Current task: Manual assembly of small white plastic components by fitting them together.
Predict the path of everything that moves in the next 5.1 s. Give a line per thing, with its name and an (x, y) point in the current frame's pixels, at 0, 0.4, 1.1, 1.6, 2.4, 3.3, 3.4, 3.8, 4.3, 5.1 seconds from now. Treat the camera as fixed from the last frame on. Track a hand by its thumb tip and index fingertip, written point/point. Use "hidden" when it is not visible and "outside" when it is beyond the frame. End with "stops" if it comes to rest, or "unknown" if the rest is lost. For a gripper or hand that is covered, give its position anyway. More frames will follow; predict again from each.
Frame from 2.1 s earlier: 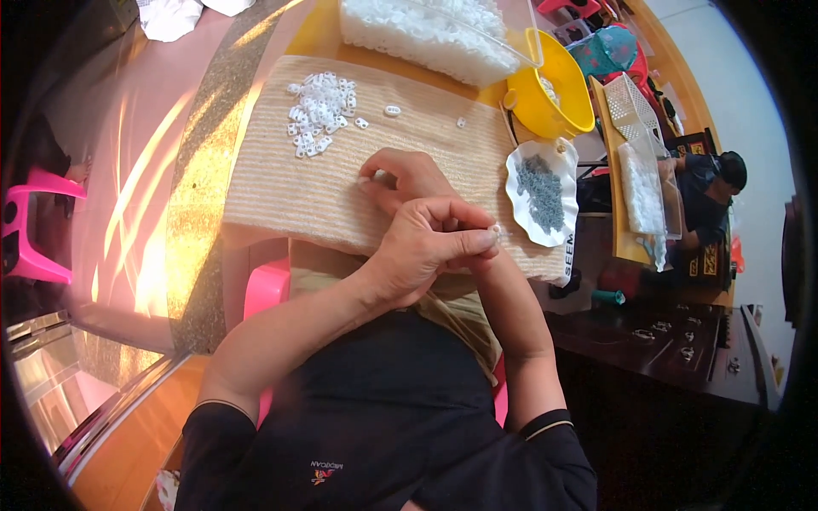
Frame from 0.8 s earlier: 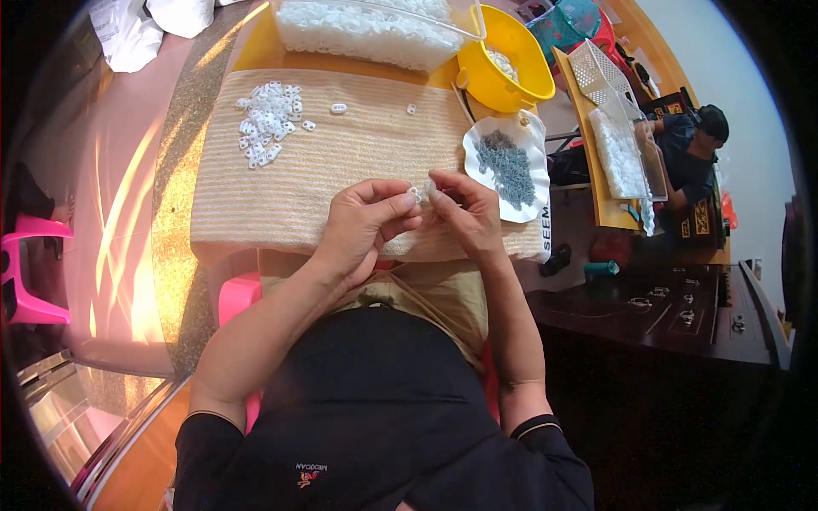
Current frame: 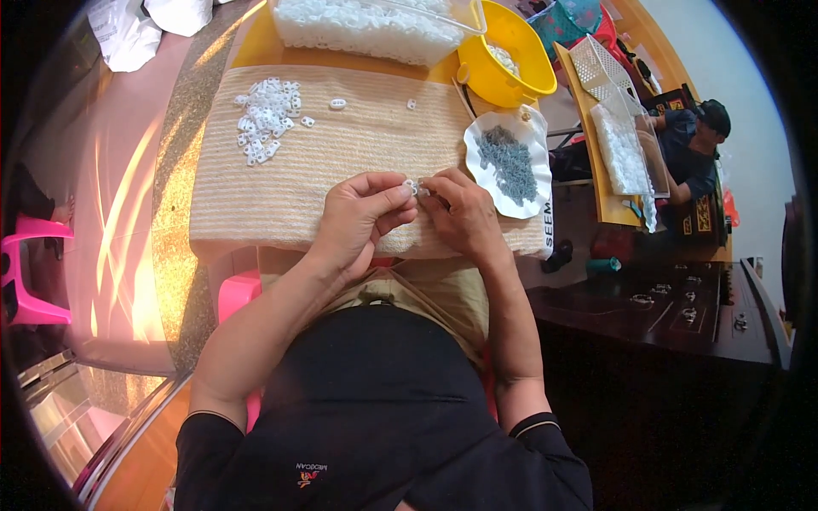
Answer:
small white plastic insert: (409, 185) (410, 186) (410, 189) (408, 188) (411, 192) (414, 202) (414, 203) (415, 205) (415, 204) (422, 205)
right hand: (429, 196)/(428, 185) (430, 201)/(425, 189) (434, 201)/(429, 191) (436, 202)/(433, 182) (430, 204)/(424, 184) (434, 213)/(427, 190) stops

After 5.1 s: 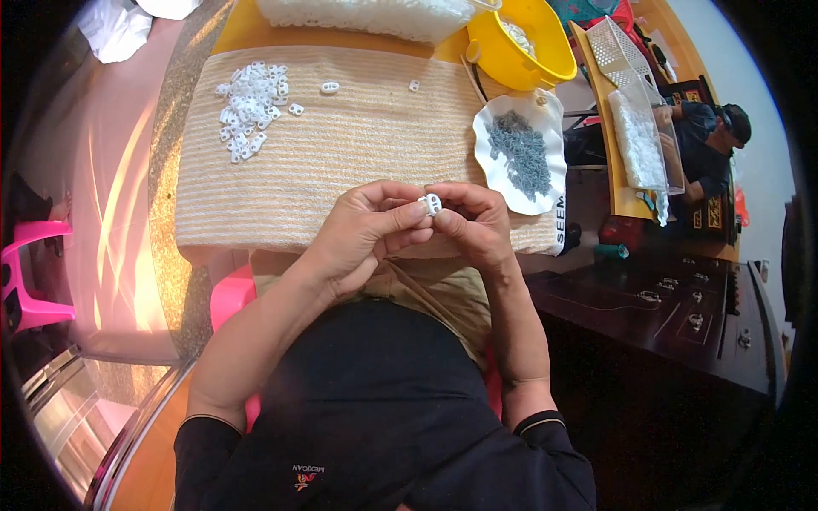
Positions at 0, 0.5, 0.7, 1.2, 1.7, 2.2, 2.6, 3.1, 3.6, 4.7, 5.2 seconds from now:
white oval plastic shell: (330, 88) (330, 88) (330, 88) (330, 88) (330, 88) (330, 88) (330, 88) (334, 87) (375, 92) hidden (375, 95)
handful of white plastic inserts: hidden hidden hidden hidden hidden hidden hidden hidden hidden (259, 108) (366, 123)
left hand: (416, 205)/(420, 195) (423, 208)/(418, 207) (426, 211)/(419, 211) (427, 209)/(423, 210) (424, 206)/(423, 208) (426, 207)/(424, 207) (430, 209)/(427, 209) (435, 211)/(437, 207) stops
right hand: (437, 216)/(427, 189) (438, 224)/(428, 196) (436, 225)/(428, 197) (432, 223)/(427, 203) (488, 170)/(485, 163) (529, 86)/(537, 72) (390, 129)/(390, 112) (337, 92)/(340, 80) (375, 102)/(378, 91) (279, 106)/(277, 93) (381, 130)/(381, 123)

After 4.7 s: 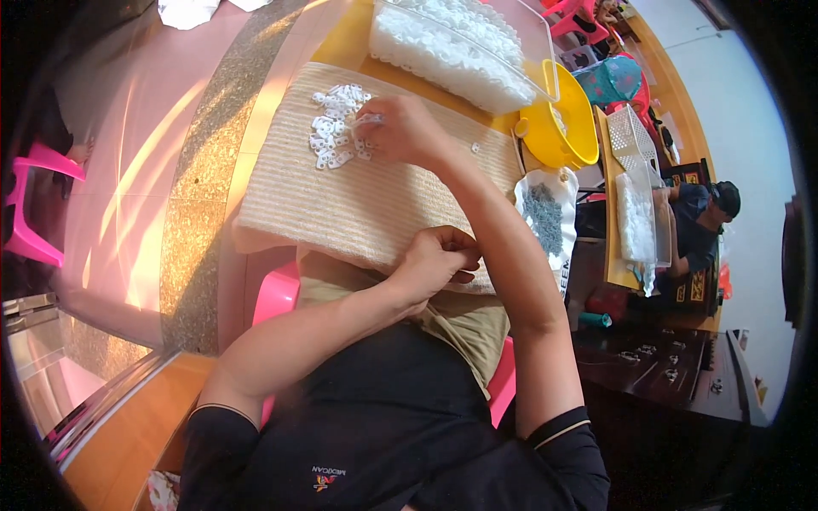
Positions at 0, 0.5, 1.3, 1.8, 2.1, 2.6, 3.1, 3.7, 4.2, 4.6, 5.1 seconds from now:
white oval plastic shell: hidden (449, 147) (449, 147) (449, 149) (459, 163) (472, 223) (466, 217) (457, 206) (458, 207) (461, 207) (476, 218)
small white plastic insert: (476, 148) (476, 148) (476, 148) (476, 148) (476, 148) (476, 148) (476, 148) (477, 159) (466, 203) (464, 208) hidden
handful of white plastic inserts: (364, 128) (452, 170) (474, 216) stops
left hand: (476, 253)/(477, 251) (478, 248)/(477, 248) (475, 251)/(472, 250) (478, 251)/(474, 250) (473, 237)/(469, 237) (463, 218)/(465, 220) (454, 211)/(456, 206) (446, 204)/(450, 200) (445, 205)/(445, 201) (449, 207)/(451, 204) (468, 219)/(468, 216)
right hand: (364, 131)/(362, 118) (444, 177)/(444, 172) (471, 209)/(471, 191) (448, 156)/(449, 145) (459, 170)/(461, 164) (474, 224)/(468, 219) (478, 171)/(479, 167) (480, 168)/(480, 164) (470, 208)/(469, 203) (464, 214)/(460, 203) (482, 216)/(471, 210)

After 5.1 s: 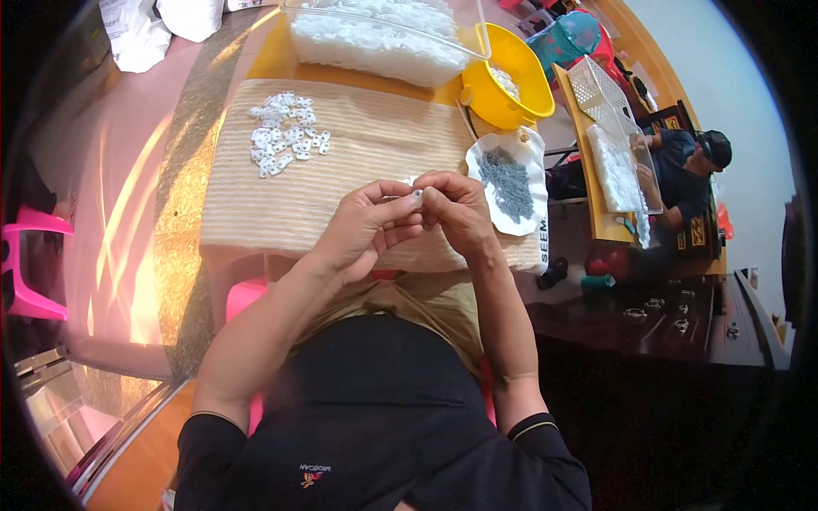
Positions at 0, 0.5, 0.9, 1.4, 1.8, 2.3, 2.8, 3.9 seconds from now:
white oval plastic shell: (418, 193) (396, 174) (388, 168) (396, 185) (401, 175) (409, 161) stops
small white plastic insert: hidden hidden hidden (434, 191) (435, 188) (419, 196) (422, 200) (427, 213)
left hand: (411, 196)/(412, 193) (395, 178)/(394, 168) (381, 171)/(385, 165) (402, 190)/(402, 180) (397, 192)/(397, 174) (414, 200)/(415, 195) (413, 201)/(416, 200) (424, 217)/(423, 208)
right hand: (428, 190)/(417, 187) (449, 184)/(448, 176) (440, 193)/(438, 187) (447, 187)/(444, 183) (442, 185)/(442, 184) (426, 195)/(421, 202) (423, 207)/(422, 197) (503, 189)/(499, 178)

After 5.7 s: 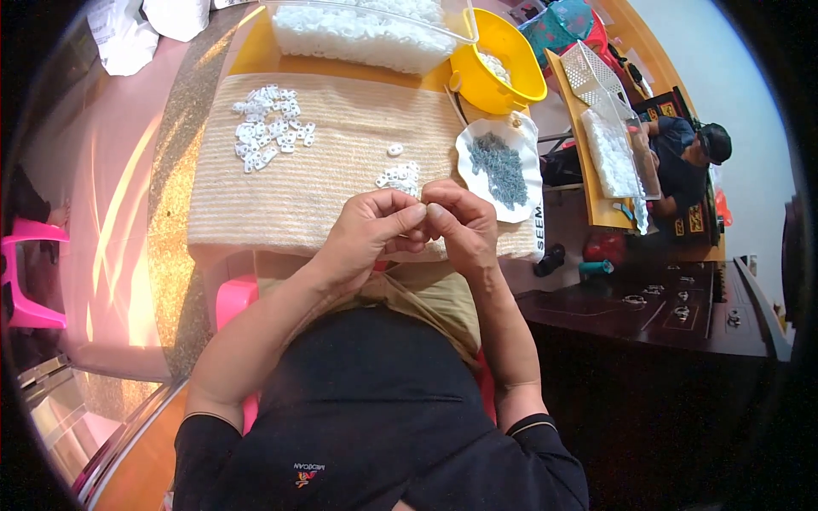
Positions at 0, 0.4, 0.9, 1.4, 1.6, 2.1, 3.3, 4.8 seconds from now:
left hand: (420, 205)/(422, 214) (417, 203)/(422, 211) (413, 208)/(419, 201) stops
right hand: (433, 207)/(430, 198) (433, 205)/(428, 203) (430, 204)/(425, 204) (430, 205)/(424, 204) (428, 207)/(424, 206) (424, 211)/(421, 209) stops

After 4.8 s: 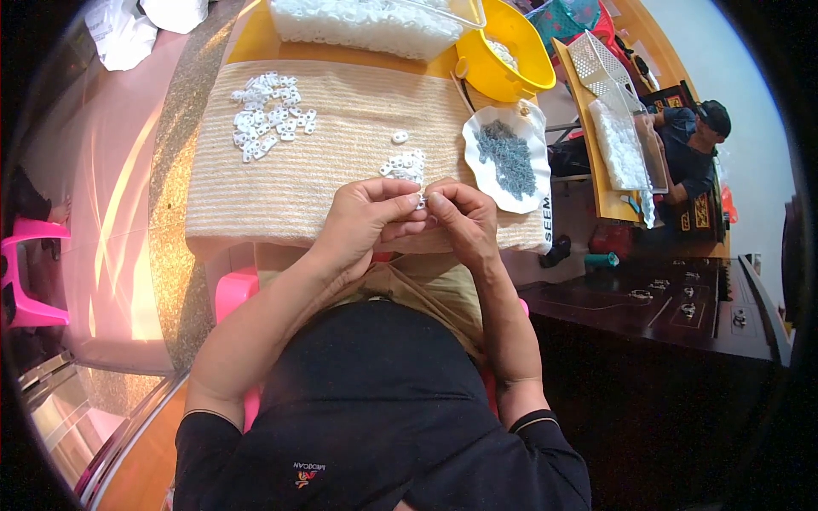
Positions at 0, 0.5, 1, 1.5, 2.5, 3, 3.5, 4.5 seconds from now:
white oval plastic shell: (399, 137) (399, 137) (399, 137) (401, 131) (444, 173) (434, 183) (429, 194) (424, 201)
small white plastic insert: (421, 201) (418, 196) (406, 185) (403, 178) (401, 182) (401, 183) (403, 184) (407, 187)
left hand: (413, 196)/(418, 191) (411, 192)/(415, 188) (397, 179)/(402, 176) stops
right hand: (434, 196)/(426, 203) (443, 190)/(432, 193) (429, 136)/(428, 131) (412, 140)/(414, 131) (452, 180)/(444, 178) (439, 190)/(439, 188) (447, 206)/(448, 195) (431, 208)/(431, 196)

